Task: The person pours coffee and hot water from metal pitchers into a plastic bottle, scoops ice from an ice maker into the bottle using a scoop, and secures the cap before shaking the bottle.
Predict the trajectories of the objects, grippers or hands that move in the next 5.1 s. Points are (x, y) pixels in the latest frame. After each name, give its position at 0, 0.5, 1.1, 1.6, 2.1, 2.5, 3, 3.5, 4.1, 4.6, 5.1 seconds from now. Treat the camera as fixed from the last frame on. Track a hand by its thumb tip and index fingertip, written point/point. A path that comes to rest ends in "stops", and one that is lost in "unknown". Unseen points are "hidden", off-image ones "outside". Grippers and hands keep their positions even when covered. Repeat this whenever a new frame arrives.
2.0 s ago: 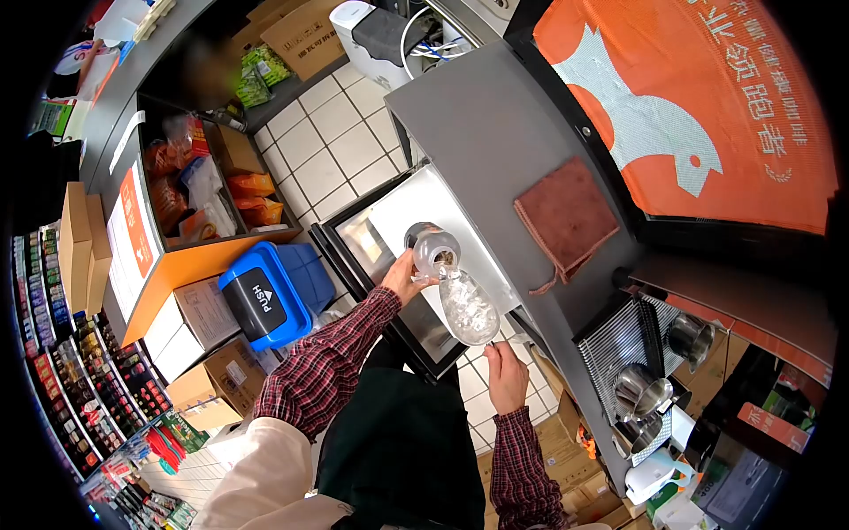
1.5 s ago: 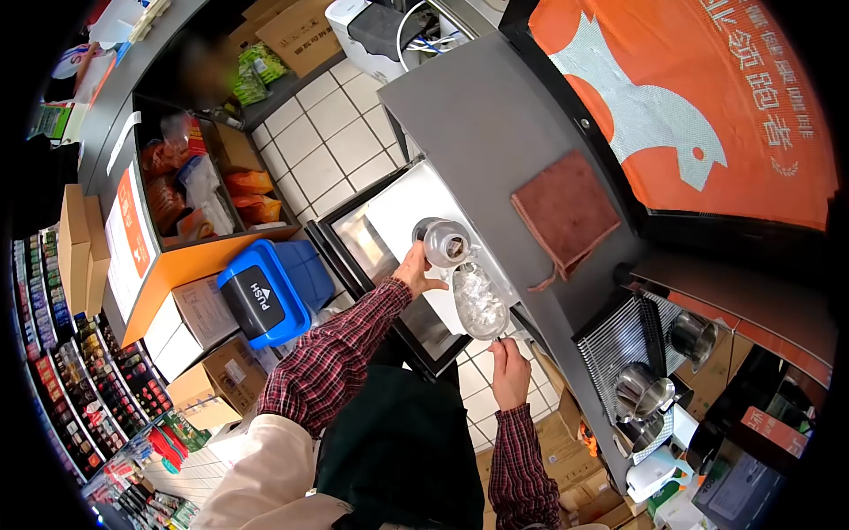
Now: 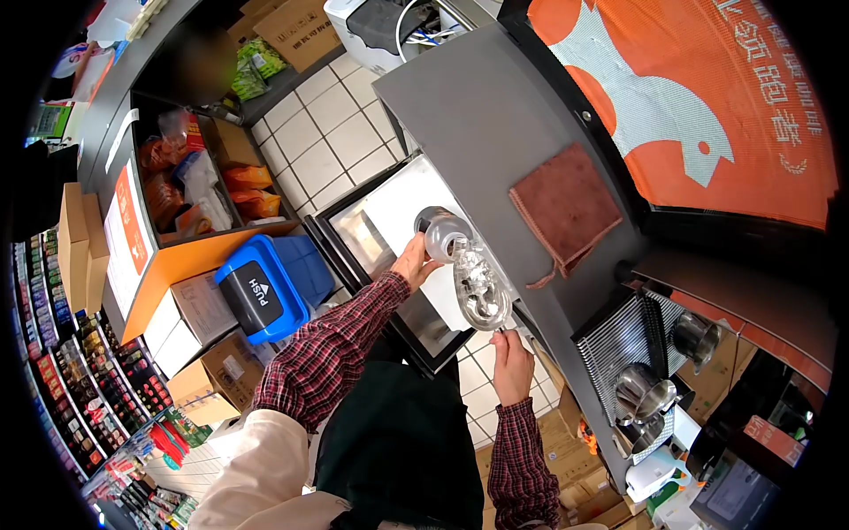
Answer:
clear plastic bottle: (444, 233) (442, 238) (449, 236) (426, 245) (395, 258) (399, 257) (388, 229) (412, 236) (435, 249) stops
metal ice scoop: (482, 289) (482, 294) (487, 290) (491, 297) (479, 219) (472, 181) (471, 203) (456, 292) (473, 307) stops
left hand: (440, 264)/(433, 242) (441, 267)/(434, 245) (444, 267)/(440, 237) (437, 274)/(422, 246) (405, 285)/(383, 253) (404, 296)/(385, 260) (404, 261)/(380, 228) (416, 272)/(401, 246) (440, 285)/(426, 257) (443, 287)/(429, 256) (444, 288)/(431, 250)
right hand: (499, 334)/(499, 339) (500, 336)/(502, 343) (502, 332)/(502, 338) (503, 336)/(494, 344) (501, 220)/(507, 226) (478, 192)/(483, 197) (488, 230)/(483, 235) (488, 329)/(487, 330) (503, 346)/(502, 348) stops

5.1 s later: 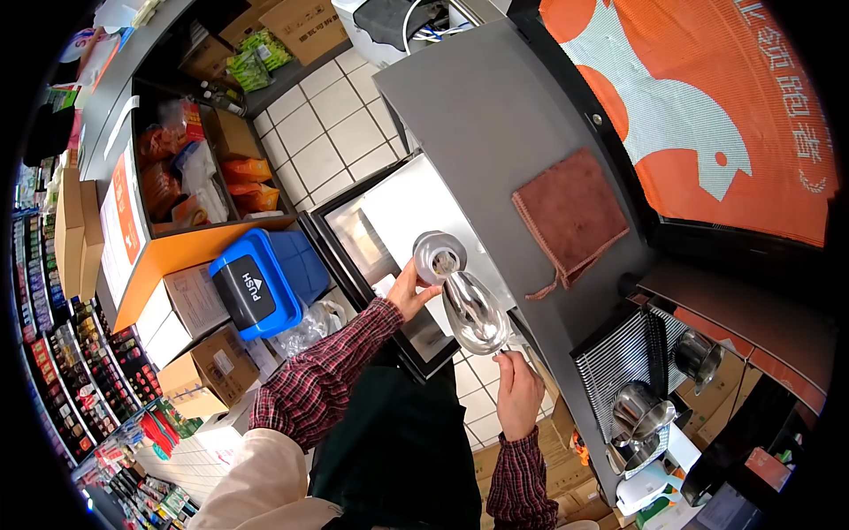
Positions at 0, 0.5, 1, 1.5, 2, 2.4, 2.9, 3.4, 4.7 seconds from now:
clear plastic bottle: (438, 256) (415, 252) (393, 259) (395, 268) (389, 255) (385, 242) (423, 260) (434, 265) (396, 250)
metal ice scoop: (475, 314) (482, 294) (485, 232) (485, 193) (485, 209) (471, 290) (467, 316) (476, 319) hidden
left hand: (441, 293)/(430, 253) (421, 285)/(409, 256) (403, 298)/(388, 261) (398, 306)/(386, 269) (399, 295)/(381, 254) (395, 276)/(379, 242) (427, 296)/(414, 272) (440, 299)/(428, 262) (405, 284)/(393, 254)
right hand: (505, 357)/(504, 359) (498, 337)/(482, 345) (507, 257)/(519, 264) (492, 208)/(495, 217) (501, 237)/(499, 243) (497, 331)/(494, 330) (502, 358)/(506, 350) (511, 362)/(515, 355) (504, 258)/(511, 259)

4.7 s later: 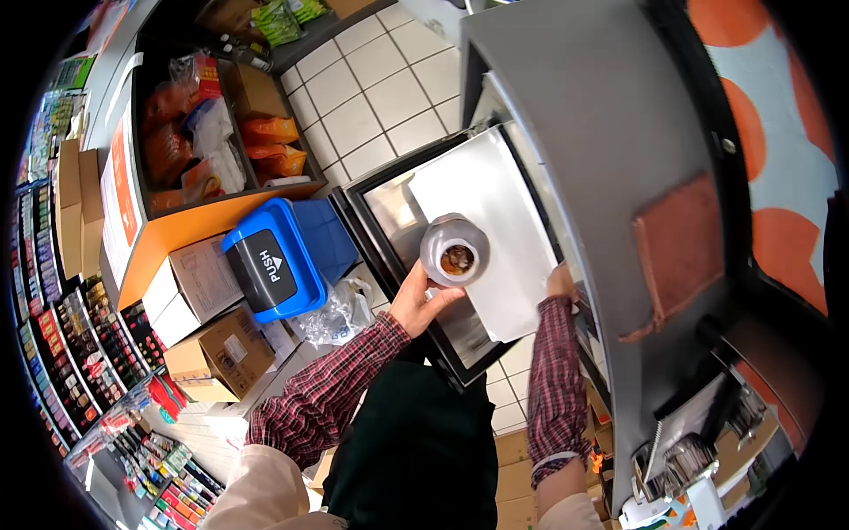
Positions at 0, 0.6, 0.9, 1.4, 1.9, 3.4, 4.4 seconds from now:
clear plastic bottle: (454, 249) (433, 262) (437, 247) (450, 247) (486, 268) (483, 267) (435, 245)
metal ice scoop: hidden (536, 163) (544, 181) (526, 319) (538, 348) (534, 336) hidden
left hand: (462, 293)/(448, 252) (439, 312)/(423, 264) (444, 299)/(426, 247) (457, 288)/(444, 249) (486, 310)/(477, 277) (487, 305)/(475, 267) (440, 295)/(428, 255)
right hand: (561, 258)/(567, 259) (544, 185)/(548, 187) (561, 215)/(556, 226) (558, 376)/(556, 362) (570, 400)/(571, 387) (560, 385)/(557, 374) (563, 201)/(569, 210)

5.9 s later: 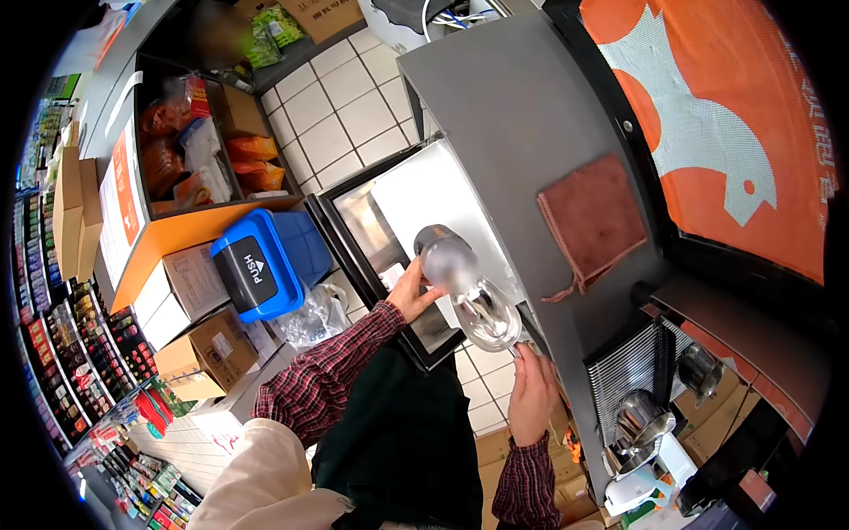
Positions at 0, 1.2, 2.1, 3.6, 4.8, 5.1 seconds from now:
clear plastic bottle: (444, 254) (448, 242) (441, 239) (409, 220) (425, 251) (425, 253)
metal ice scoop: (486, 315) (475, 293) (469, 285) hidden (474, 309) (458, 301)
left hand: (445, 290)/(435, 252) (447, 277)/(441, 244) (443, 273)/(434, 238) (408, 248)/(396, 219) (429, 285)/(415, 246) (431, 291)/(419, 252)
right hand: (522, 360)/(524, 345) (511, 347)/(514, 334) (490, 344)/(493, 331) (521, 207)/(526, 209) (510, 357)/(514, 339) (497, 349)/(500, 334)

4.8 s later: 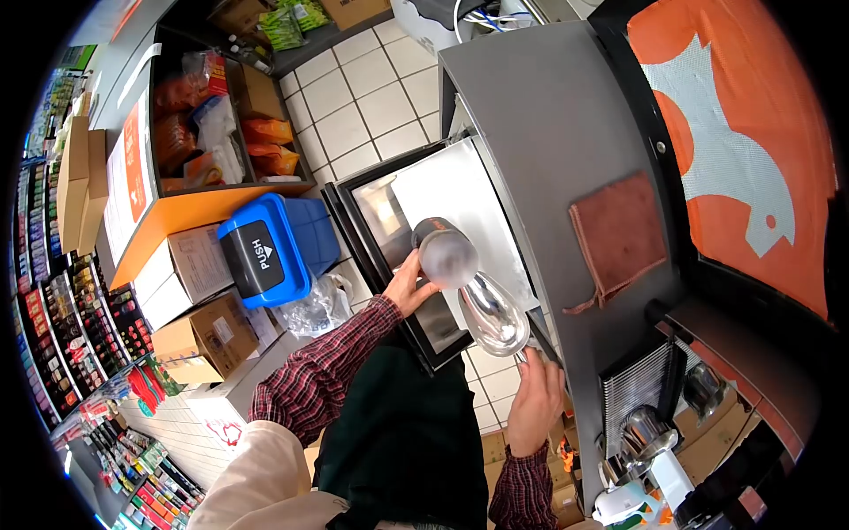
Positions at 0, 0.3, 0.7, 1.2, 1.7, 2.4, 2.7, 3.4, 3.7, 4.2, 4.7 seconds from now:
clear plastic bottle: (444, 252) (444, 254) (440, 252) (429, 235) (421, 237) (407, 220) (411, 229) (413, 219) (408, 208) (435, 243) (450, 244)
metal ice scoop: (494, 315) (477, 306) (478, 304) (496, 221) (503, 179) (497, 261) (517, 244) (520, 197) (503, 238) (473, 303) (495, 314)
left hand: (446, 287)/(434, 245) (448, 293)/(438, 252) (442, 286)/(431, 250) (433, 268)/(423, 236) (412, 267)/(409, 236) (402, 244)/(400, 222) (404, 251)/(404, 230) (406, 248)/(404, 220) (410, 233)/(404, 213) (435, 275)/(427, 255) (443, 264)/(442, 243)
right hand: (526, 366)/(531, 349) (512, 358)/(516, 342) (508, 357)/(512, 342) (529, 288)/(533, 292) (518, 204)/(519, 202) (513, 313)/(515, 301) (523, 282)/(525, 279) (535, 227)/(532, 231) (516, 288)/(517, 280) (507, 358)/(512, 340) (520, 377)/(522, 359)

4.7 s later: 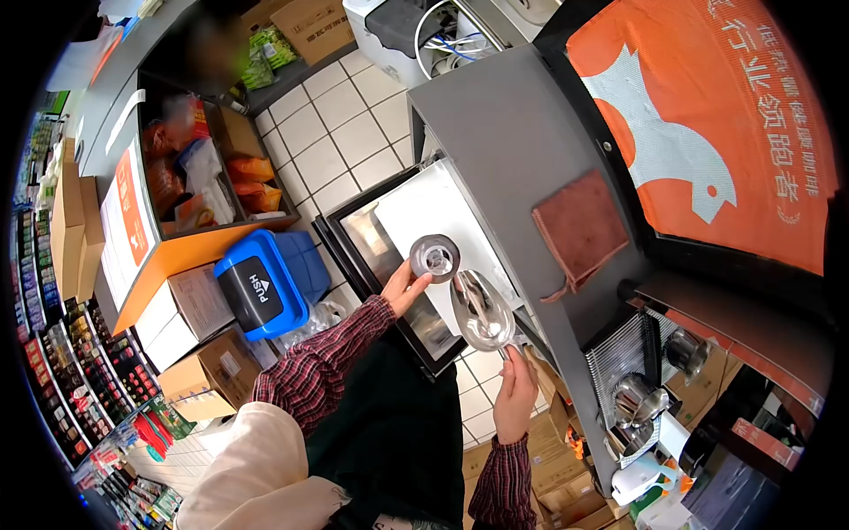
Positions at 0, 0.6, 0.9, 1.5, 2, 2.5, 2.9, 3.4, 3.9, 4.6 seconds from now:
clear plastic bottle: (434, 257) (350, 283) (315, 285) (285, 269) (292, 269) (301, 267) (282, 302) (269, 335) (386, 412) (646, 510)
metal ice scoop: (482, 311) (476, 210) hidden hidden hidden hidden hidden hidden hidden hidden
ice maker door with white liner: (397, 270) (397, 270) (397, 270) (397, 270) (397, 270) (397, 270) (400, 267) (465, 229) (538, 319) hidden
left hand: (430, 275)/(426, 258) (348, 309)/(342, 283) (311, 314)/(306, 296) (277, 298)/(284, 276) (283, 298)/(293, 276) (291, 296)/(298, 276) (269, 337)/(280, 312) (252, 377)/(270, 338) (367, 448)/(370, 416) (636, 525)/(636, 507)
right hand: (512, 363)/(511, 348) (482, 222)/(476, 229) (486, 168)/(489, 180) (483, 168)/(488, 176) (479, 172)/(486, 177) (473, 173)/(482, 175) (381, 339)/(376, 327) (483, 307)/(489, 294) (485, 449)/(498, 440) (636, 524)/(642, 520)

